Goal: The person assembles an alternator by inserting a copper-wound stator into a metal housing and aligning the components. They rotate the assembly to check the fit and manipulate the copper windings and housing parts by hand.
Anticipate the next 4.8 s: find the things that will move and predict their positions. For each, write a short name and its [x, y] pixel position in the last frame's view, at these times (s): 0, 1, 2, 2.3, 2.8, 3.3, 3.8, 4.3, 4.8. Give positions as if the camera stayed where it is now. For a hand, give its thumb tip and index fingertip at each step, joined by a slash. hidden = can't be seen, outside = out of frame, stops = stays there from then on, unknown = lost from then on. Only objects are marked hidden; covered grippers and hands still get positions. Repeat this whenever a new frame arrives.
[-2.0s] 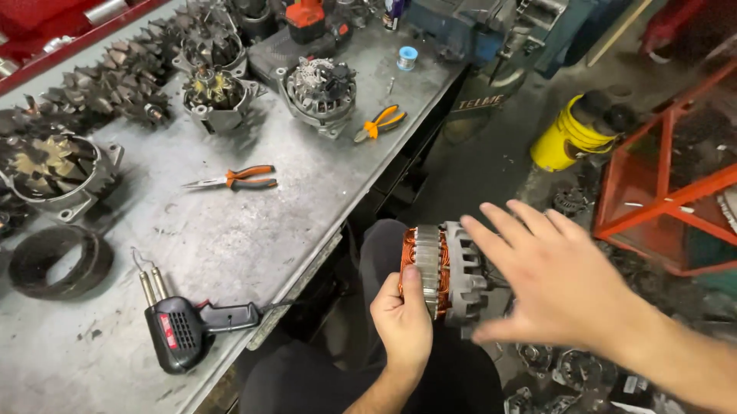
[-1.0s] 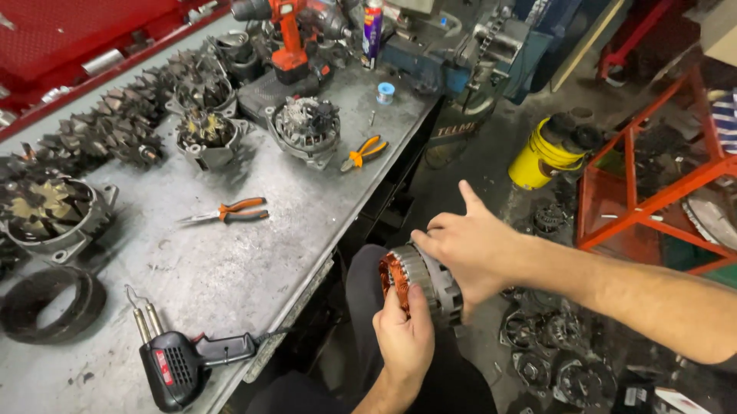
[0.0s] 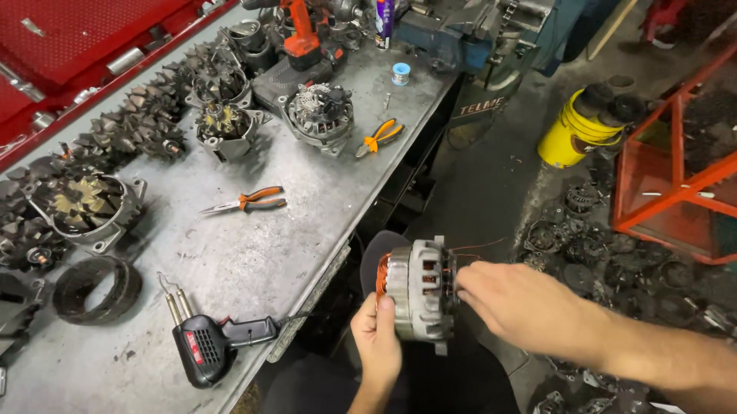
copper-wound stator ring: [395, 287] [384, 304] [419, 345] hidden hidden hidden hidden hidden [452, 258]
slotted gray alternator end housing: [431, 292] [419, 302] [419, 301] [414, 294] [413, 295] [413, 308] [419, 279] [424, 305] [416, 259]
left hand: [387, 301]/[399, 315] [415, 324]/[414, 292] [423, 404]/[422, 385] [418, 354]/[403, 313] [430, 336]/[429, 329] [393, 342]/[343, 278] [410, 322]/[381, 276] [368, 297]/[388, 271] [368, 277]/[370, 253]
right hand: [467, 300]/[467, 293] [444, 307]/[451, 302] [440, 344]/[445, 268] [437, 342]/[445, 269] [432, 352]/[444, 270] [432, 357]/[441, 273] [437, 284]/[429, 220] [459, 281]/[445, 255] [453, 263]/[453, 215]

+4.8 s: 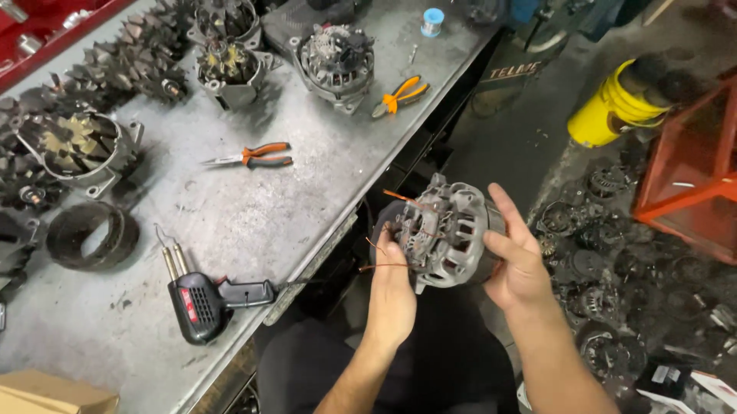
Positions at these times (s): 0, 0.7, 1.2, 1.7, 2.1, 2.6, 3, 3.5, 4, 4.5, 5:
copper-wound stator ring: [484, 236] [492, 259] [486, 266] [487, 266] [484, 266] [489, 251] [485, 264] [485, 250] [477, 253] [466, 253] [461, 256]
slotted gray alternator end housing: [444, 233] [459, 239] [456, 243] [453, 246] [452, 243] [450, 255] [446, 267] [434, 253] [428, 255] [418, 255] [416, 256]
left hand: [391, 247]/[394, 221] [391, 240]/[384, 215] [363, 242]/[369, 241] [412, 271]/[410, 249] [417, 290]/[366, 244] [422, 283]/[425, 264] [433, 325]/[433, 276] [418, 301]/[403, 257] [443, 316]/[422, 255] [437, 311]/[417, 252] [431, 307]/[411, 247]
right hand: [486, 242]/[490, 189] [512, 228]/[496, 215] [516, 234]/[494, 226] [510, 254]/[479, 233] [505, 248]/[478, 229] [485, 261]/[470, 233] [485, 276]/[470, 247] [463, 284]/[468, 252] [453, 303]/[468, 226] [449, 289]/[445, 260] [442, 269]/[458, 259]

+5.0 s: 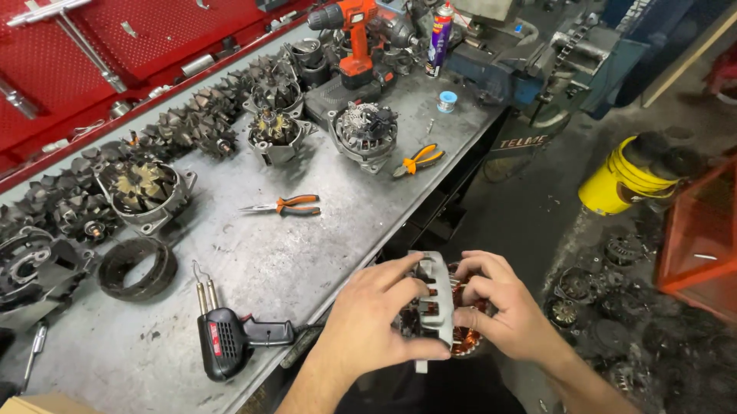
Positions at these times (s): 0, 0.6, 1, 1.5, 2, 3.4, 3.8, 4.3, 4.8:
copper-wound stator ring: [470, 310] [469, 309] [469, 310] [463, 298] [457, 292] [447, 285] stops
slotted gray alternator end housing: [428, 307] [425, 311] [426, 315] [430, 311] [418, 303] [404, 304] [399, 306] [401, 304] [405, 304]
left hand: [442, 356]/[425, 298] [401, 332]/[415, 307] [399, 339]/[413, 312] [405, 338]/[406, 293] [403, 336]/[395, 293] [392, 333]/[386, 301] [383, 332]/[385, 301] [377, 349]/[395, 297] [390, 345]/[393, 302]
right hand: [452, 321]/[468, 314] [451, 336]/[482, 320] [464, 320]/[475, 317] [467, 313]/[452, 315] [451, 331]/[474, 317] [451, 328]/[445, 322] [439, 325]/[440, 323] [441, 322]/[434, 312] [448, 333]/[446, 322]

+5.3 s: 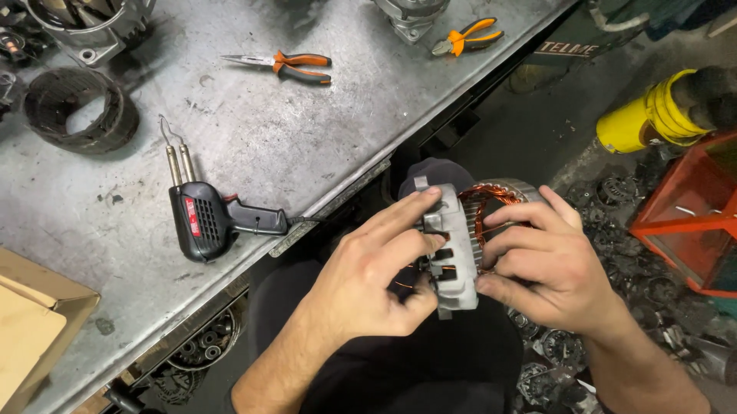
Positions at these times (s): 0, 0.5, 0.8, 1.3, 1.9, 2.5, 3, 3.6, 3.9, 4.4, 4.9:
copper-wound stator ring: [501, 228] [497, 227] [498, 228] [498, 225] [498, 222] [503, 217] [501, 215] [494, 220] stops
slotted gray alternator end housing: [449, 247] [448, 245] [444, 247] [442, 244] [444, 237] [444, 230] [446, 230] [450, 233] [445, 233] [443, 227] [449, 228]
left hand: [419, 286]/[434, 249] [422, 282]/[432, 249] [418, 299]/[431, 249] [417, 298]/[430, 242] [418, 297]/[429, 228] [423, 288]/[429, 211] [429, 289]/[434, 213] [431, 293]/[437, 218] [429, 291]/[432, 218] [430, 282]/[427, 209] [435, 283]/[436, 209]
right hand: [478, 287]/[503, 288] [491, 291]/[486, 291] [482, 282]/[481, 285] [481, 276]/[480, 275] [485, 254]/[499, 254] [488, 254]/[481, 253] [484, 238]/[486, 243] [499, 246]/[490, 240] [483, 245]/[483, 242] [477, 228]/[479, 227] [479, 233]/[474, 221]

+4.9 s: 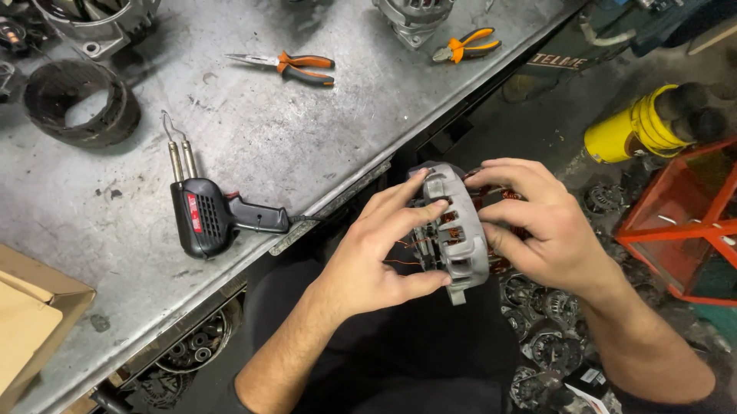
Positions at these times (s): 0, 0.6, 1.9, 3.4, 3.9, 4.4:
copper-wound stator ring: [495, 219] [499, 222] [483, 208] [462, 236] stops
slotted gray alternator end housing: [454, 228] [460, 230] [438, 221] [428, 246] stops
left hand: [439, 282]/[442, 209] [449, 286]/[454, 206] [410, 274]/[422, 181] [417, 301]/[401, 211] [422, 313]/[413, 235] [400, 278]/[397, 255]
right hand: [483, 233]/[479, 222] [515, 236]/[512, 216] [467, 264]/[477, 247] [457, 257]/[447, 250] [460, 256]/[477, 251] [452, 266]/[490, 258]

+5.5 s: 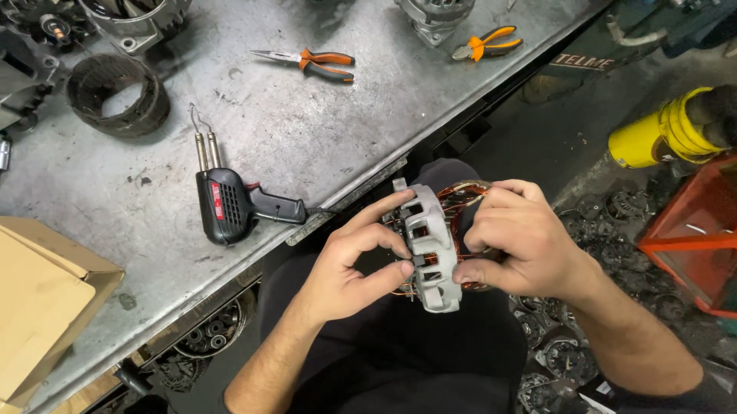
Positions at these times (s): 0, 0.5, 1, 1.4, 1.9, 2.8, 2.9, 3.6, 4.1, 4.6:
copper-wound stator ring: [474, 235] [468, 235] [464, 237] stops
slotted gray alternator end housing: [431, 247] [421, 249] [421, 249] [417, 251] [412, 253] [416, 255] [414, 256] [421, 253] stops
left hand: [408, 273]/[404, 262] [396, 277]/[394, 264] [391, 278]/[392, 266] [395, 274]/[380, 266] [390, 268]/[379, 255] [396, 284]/[402, 257] [389, 286]/[406, 260] [417, 312]/[414, 239] [415, 311]/[412, 246] [414, 308]/[414, 238]
right hand: [449, 278]/[477, 259] [442, 276]/[484, 265] [440, 280]/[486, 269] [448, 275]/[478, 269] [454, 273]/[452, 266] [448, 279]/[447, 274] [443, 280]/[445, 276] [478, 264]/[466, 260] [459, 269]/[455, 252] [460, 254]/[466, 246]

